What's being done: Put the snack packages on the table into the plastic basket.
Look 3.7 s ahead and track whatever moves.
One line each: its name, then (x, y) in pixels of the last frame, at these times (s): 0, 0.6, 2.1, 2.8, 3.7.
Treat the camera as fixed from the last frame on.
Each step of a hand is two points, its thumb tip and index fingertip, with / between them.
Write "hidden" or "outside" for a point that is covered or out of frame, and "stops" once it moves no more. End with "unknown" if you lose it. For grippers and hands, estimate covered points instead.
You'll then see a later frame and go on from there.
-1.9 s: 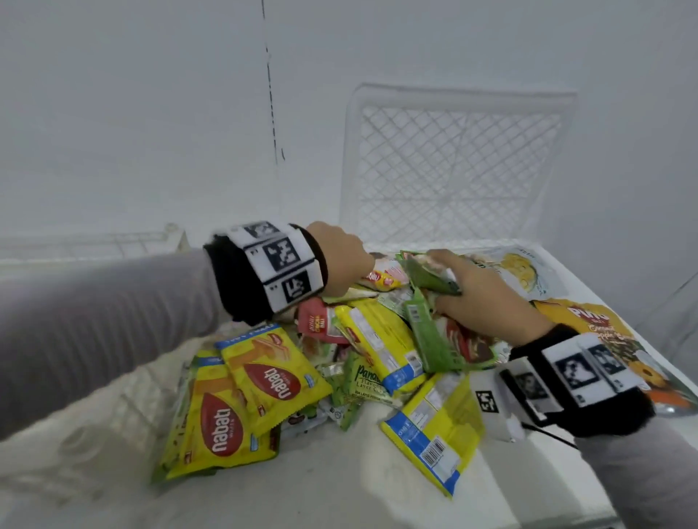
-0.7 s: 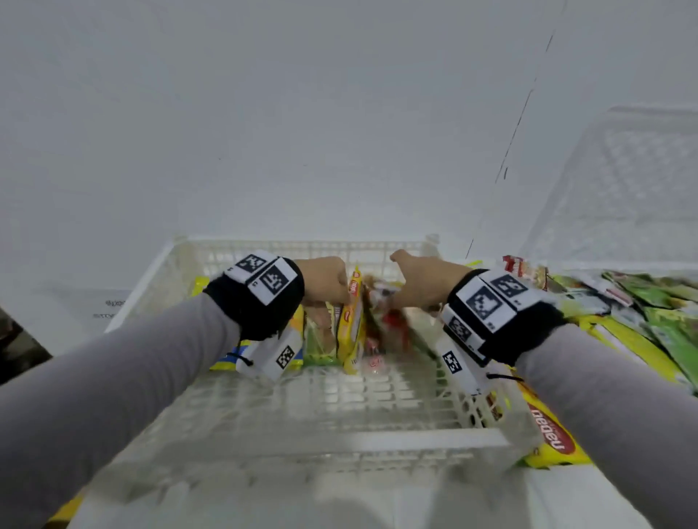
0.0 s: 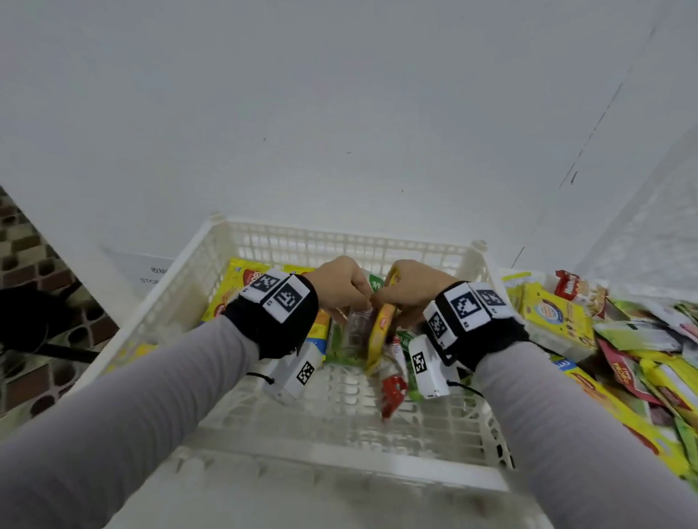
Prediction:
yellow Nabati wafer pack: (382, 327) (323, 302) (198, 393) stops
small red snack packet: (393, 390) (393, 390) (393, 390) (393, 390) (397, 405)
white and green seaweed packet: (354, 327) (245, 261) (330, 261) (352, 315) (357, 339)
left hand: (367, 305)/(367, 309) (239, 242)/(263, 210) (311, 248)/(329, 248) (332, 346)/(342, 279) (395, 388)/(416, 342)
right hand: (370, 300)/(387, 300) (346, 264)/(324, 231) (357, 245)/(340, 271) (377, 318)/(380, 294) (435, 324)/(436, 306)

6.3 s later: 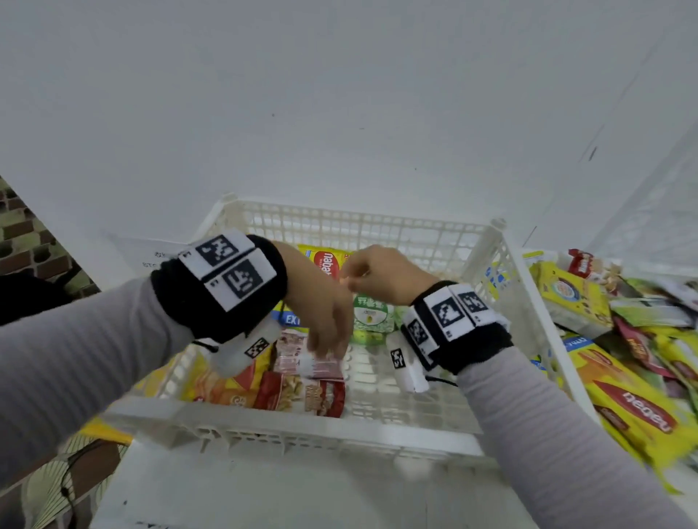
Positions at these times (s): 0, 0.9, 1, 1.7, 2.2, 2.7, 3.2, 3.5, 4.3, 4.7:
white and green seaweed packet: hidden (425, 275) (414, 279) (366, 231) (367, 247) (371, 253) (438, 285) (450, 290) (441, 303) (447, 306)
green vegetable snack pouch: hidden (423, 349) (423, 349) (419, 317) (388, 380) (381, 384) stops
green packet with red sausages: (413, 284) (413, 284) (413, 284) (413, 284) (413, 284) (413, 284) (413, 284) (414, 315) (415, 312) (409, 303)
left hand: (336, 340)/(338, 349) (426, 284)/(402, 265) (422, 281)/(407, 272) (359, 234)/(365, 222) (357, 244)/(366, 231) (363, 250)/(367, 236) (411, 291)/(414, 266) (400, 329)/(421, 293) (399, 305)/(408, 297) (390, 289)/(403, 262)
right hand: (342, 283)/(338, 281) (431, 273)/(440, 269) (436, 264)/(433, 263) (426, 274)/(428, 268) (412, 348)/(391, 340) (399, 347)/(406, 338) (450, 271)/(448, 275) (469, 287)/(477, 268) (443, 297)/(443, 303) (404, 287)/(409, 272)

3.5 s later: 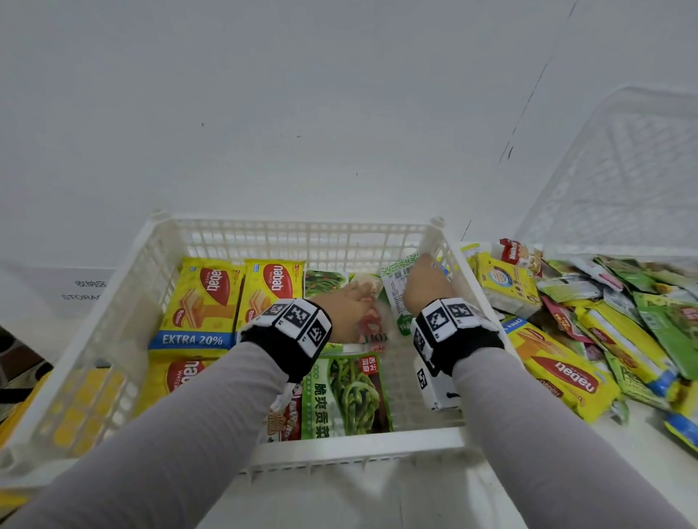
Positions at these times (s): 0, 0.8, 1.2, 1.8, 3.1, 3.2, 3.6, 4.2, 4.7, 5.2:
white and green seaweed packet: (401, 289) (394, 302) (398, 301) (406, 299) stops
green vegetable snack pouch: hidden hidden hidden hidden hidden hidden hidden hidden (644, 410) outside
yellow Nabati pack with blue stripe: (562, 368) (562, 368) (562, 368) (562, 368) (562, 368) (562, 368) (562, 368) (555, 366) (579, 339) (615, 300)
yellow Nabati pack with blue stripe: hidden hidden hidden hidden hidden hidden (550, 372) (537, 368) hidden hidden
yellow Nabati pack with blue stripe: (684, 417) (684, 417) (684, 417) (684, 417) (684, 417) (684, 417) (684, 417) outside (595, 315) (615, 300)
yellow Nabati pack with blue stripe: (626, 344) (626, 344) (626, 344) (626, 344) (626, 344) (626, 344) (648, 338) outside hidden hidden
small clear wrapped snack: hidden hidden hidden (384, 231) (627, 288) (612, 289) (606, 298) stops
left hand: (358, 333)/(374, 295) (354, 309)/(362, 300) (344, 295)/(354, 266) (381, 248)/(390, 219) (609, 306)/(576, 281) (603, 319)/(569, 293) (618, 474)/(580, 358) (561, 432)/(562, 370) (586, 367)/(572, 324) (647, 333)/(606, 292)
right hand: (417, 285)/(423, 265) (395, 296)/(396, 303) (357, 291)/(361, 275) (388, 237)/(390, 242) (627, 290)/(641, 278) (614, 292)/(625, 280) outside/(659, 379) outside/(675, 369) (604, 359)/(593, 296) (637, 324)/(627, 266)

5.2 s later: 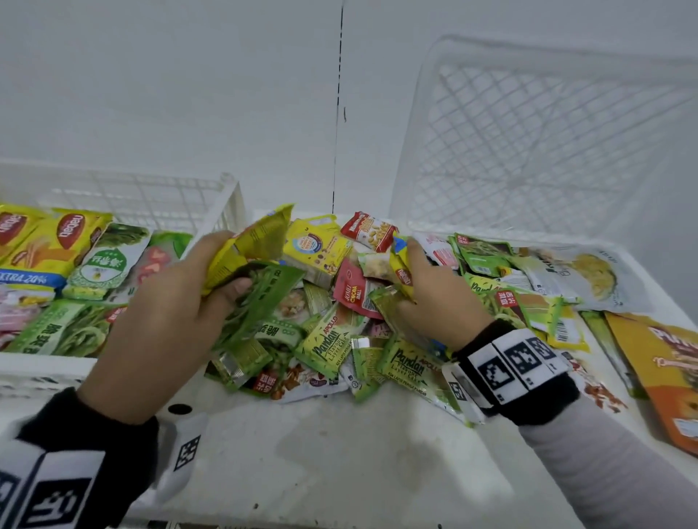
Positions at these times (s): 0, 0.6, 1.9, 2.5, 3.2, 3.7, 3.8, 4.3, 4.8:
green vegetable snack pouch: (257, 303) outside outside outside stops
yellow Nabati pack with blue stripe: (251, 245) (52, 93) outside outside outside outside outside outside outside
yellow Nabati pack with blue stripe: (404, 273) (366, 247) (117, 256) (123, 184) (24, 244) (4, 249) (8, 248) (15, 244) outside
yellow Nabati pack with blue stripe: hidden (400, 299) (131, 273) (138, 321) stops
left hand: (248, 278)/(242, 236) (41, 163)/(59, 128) (21, 199)/(8, 210) outside outside outside/(1, 222) outside outside/(7, 209) outside/(10, 220)
right hand: (405, 298)/(411, 234) (368, 225)/(386, 178) (105, 227)/(144, 211) (141, 149)/(143, 136) (73, 216)/(73, 210) (24, 274)/(55, 235) (23, 291)/(59, 233) (35, 288)/(39, 214) (2, 257)/(31, 215)

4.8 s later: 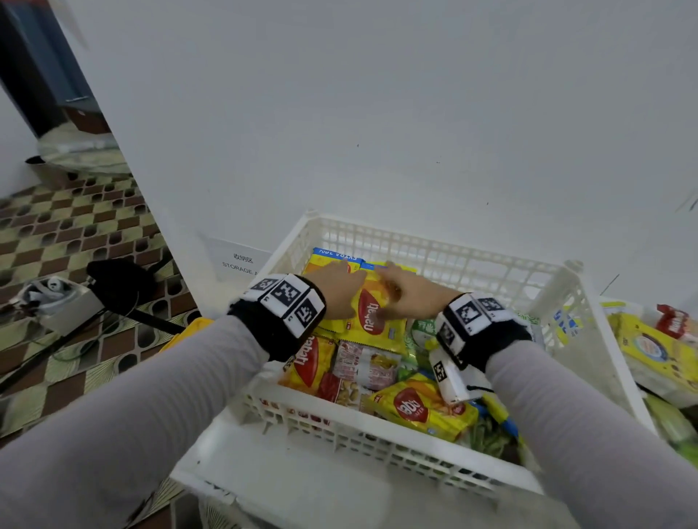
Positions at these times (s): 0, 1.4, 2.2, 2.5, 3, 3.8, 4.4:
yellow Nabati pack with blue stripe: (420, 407) (356, 331) (295, 354) stops
yellow Nabati pack with blue stripe: (373, 311) hidden (381, 298) stops
yellow Nabati pack with blue stripe: (496, 412) (456, 268) (356, 363) (352, 366) stops
left hand: (354, 313)/(359, 278) (345, 324)/(391, 278) (315, 321)/(330, 291) (313, 323)/(319, 308) (310, 331)/(329, 311) (317, 323)/(348, 267) (355, 304)/(361, 273)
right hand: (370, 317)/(371, 274) (454, 242)/(466, 209) (362, 337)/(371, 332) (356, 342)/(390, 329) (360, 359)/(366, 336) (374, 365)/(382, 287) (396, 294)/(396, 277)

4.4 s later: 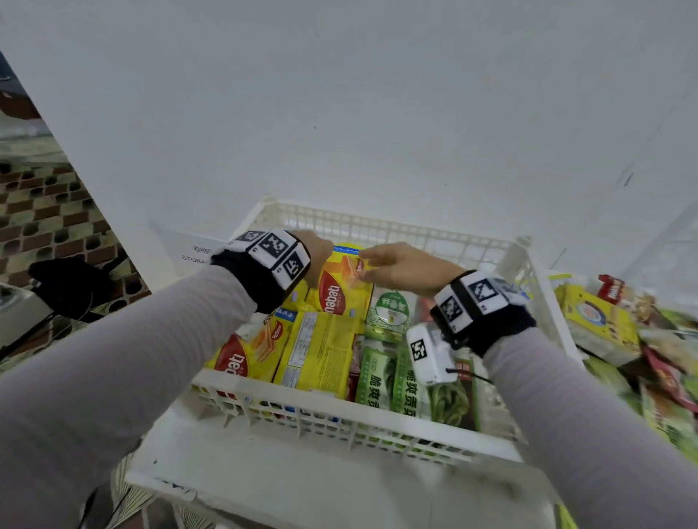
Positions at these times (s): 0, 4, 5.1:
small yellow box: (598, 321) hidden (650, 343)
left hand: (316, 289)/(322, 257) (433, 338)/(435, 322) (665, 350)/(683, 296)
right hand: (356, 276)/(356, 259) (455, 343)/(459, 331) outside

